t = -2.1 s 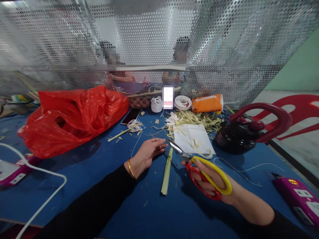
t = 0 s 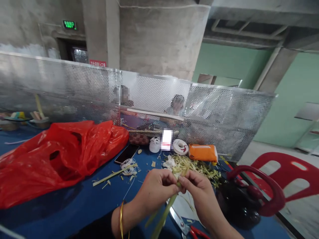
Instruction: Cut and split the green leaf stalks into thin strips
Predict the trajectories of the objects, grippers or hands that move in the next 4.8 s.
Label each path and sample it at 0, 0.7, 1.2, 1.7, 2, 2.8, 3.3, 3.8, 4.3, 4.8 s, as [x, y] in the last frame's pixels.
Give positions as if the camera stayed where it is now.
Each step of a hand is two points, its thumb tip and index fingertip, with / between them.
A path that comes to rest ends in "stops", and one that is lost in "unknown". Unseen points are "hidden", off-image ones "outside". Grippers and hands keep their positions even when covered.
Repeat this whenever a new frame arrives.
long green leaf strip: [169, 202] [161, 186] [169, 158] [168, 164] [169, 170] [173, 182] [172, 186] [168, 176] [167, 172] [169, 173]
left hand: [180, 188]/[178, 191] [168, 164]/[170, 170] [169, 164]/[167, 163] [171, 166]/[174, 171] [174, 176]/[175, 181] [177, 173]/[179, 189] [177, 185]/[181, 189] [164, 164]/[168, 167] [164, 163]/[171, 164] [164, 162]/[169, 165]
right hand: [177, 176]/[183, 189] [182, 174]/[177, 176] [179, 169]/[179, 181] [177, 170]/[175, 175] [176, 170]/[174, 178] [178, 176]/[178, 178] [177, 181]/[173, 184] [177, 182]/[171, 183] [167, 189]/[172, 192] [177, 180]/[176, 180]

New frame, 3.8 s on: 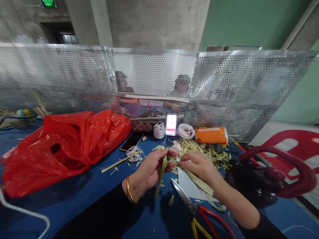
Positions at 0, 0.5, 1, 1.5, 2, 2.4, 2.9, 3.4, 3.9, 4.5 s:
long green leaf strip: [172, 163] [170, 159] [172, 160] [167, 155] [162, 149] [162, 150] [162, 151] [164, 153] [168, 152] [158, 148]
left hand: [168, 150]/[172, 153] [167, 149]/[175, 149] [167, 149]/[172, 151] [166, 147]/[164, 141] [155, 142]/[152, 135] [155, 144]/[152, 138] [155, 145]/[152, 139] [157, 146]/[157, 142] [160, 146]/[161, 140] [163, 151]/[163, 136]
right hand: [183, 168]/[175, 168] [172, 175]/[177, 178] [182, 167]/[181, 166] [180, 176]/[185, 174] [183, 171]/[181, 165] [186, 160]/[181, 160] [184, 163]/[179, 162] [183, 163]/[181, 165] [196, 151]/[196, 159] [192, 155]/[196, 164]

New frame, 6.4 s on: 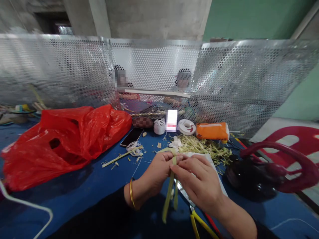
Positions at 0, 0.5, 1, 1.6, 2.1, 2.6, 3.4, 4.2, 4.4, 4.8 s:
long green leaf strip: [173, 163] [171, 162] [166, 159] [168, 158] [168, 155] [170, 157] [171, 163] [180, 159] stops
left hand: [188, 160]/[190, 163] [178, 150]/[182, 151] [173, 146]/[176, 144] [175, 149]/[177, 146] [171, 147]/[174, 144] [169, 153]/[173, 146] [173, 154]/[177, 151] [180, 159]/[183, 156] stops
right hand: [180, 171]/[171, 169] [184, 171]/[174, 169] [178, 166]/[176, 168] [173, 174]/[173, 166] [182, 167]/[179, 171] [177, 174]/[169, 172] [177, 179]/[171, 180] [187, 154]/[185, 158] [186, 153]/[185, 158] [186, 154]/[185, 163]

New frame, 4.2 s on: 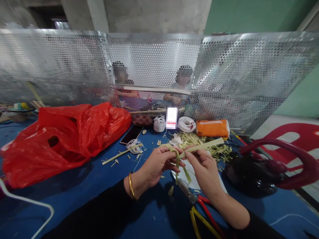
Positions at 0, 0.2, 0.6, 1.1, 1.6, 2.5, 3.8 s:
long green leaf strip: [179, 156] [180, 156] [181, 156] [180, 156] [171, 150] [183, 158] [183, 156]
left hand: [179, 156]/[182, 153] [179, 154]/[182, 153] [181, 155]/[183, 153] [180, 153]/[183, 153] [175, 147]/[175, 147] [187, 168]/[189, 174] [185, 162]/[186, 165]
right hand: [187, 152]/[184, 155] [186, 150]/[185, 155] [186, 151]/[184, 160] [183, 151]/[184, 159] [179, 167]/[167, 165] [183, 151]/[190, 165] [186, 149]/[183, 153]

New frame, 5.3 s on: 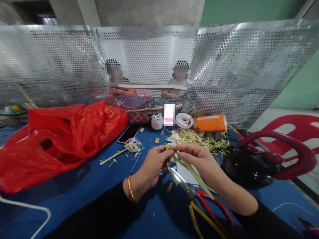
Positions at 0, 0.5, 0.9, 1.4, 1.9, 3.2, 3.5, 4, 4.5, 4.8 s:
long green leaf strip: [175, 154] [175, 153] [176, 150] [176, 151] [176, 151] [176, 152] [176, 152] [174, 172] [182, 200] [181, 199]
left hand: [176, 152]/[174, 153] [175, 150]/[174, 154] [177, 150]/[177, 153] [174, 150]/[175, 151] [174, 154]/[178, 150] [174, 154]/[177, 155] [176, 155]/[179, 152] [175, 176]/[178, 175] [183, 209]/[185, 218] [182, 207]/[180, 220]
right hand: [178, 154]/[175, 150] [178, 156]/[175, 157] [186, 149]/[180, 154] [184, 152]/[186, 163] [183, 156]/[190, 167] [182, 155]/[182, 163] [182, 153]/[179, 151] [182, 172]/[180, 178] [190, 204]/[187, 206] [190, 203]/[187, 204]

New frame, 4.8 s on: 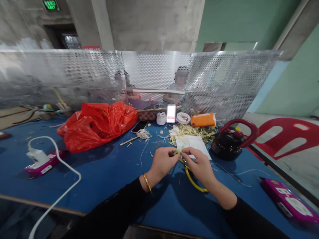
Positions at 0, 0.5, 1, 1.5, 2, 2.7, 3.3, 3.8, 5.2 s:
long green leaf strip: [178, 152] [179, 153] [180, 154] [179, 154] [176, 150] [172, 133] [168, 129] [168, 128] [169, 131]
left hand: [179, 155]/[178, 162] [179, 157]/[176, 163] [179, 157]/[180, 161] [179, 156]/[181, 158] [179, 152]/[179, 154] [173, 133]/[173, 136] [169, 131]/[170, 132] [168, 128]/[169, 128] [170, 131]/[171, 131]
right hand: [183, 154]/[182, 156] [184, 155]/[183, 159] [184, 155]/[184, 159] [184, 154]/[183, 158] [182, 155]/[182, 152] [177, 138]/[175, 133] [172, 127]/[172, 134] [175, 128]/[175, 133] [172, 131]/[172, 132]

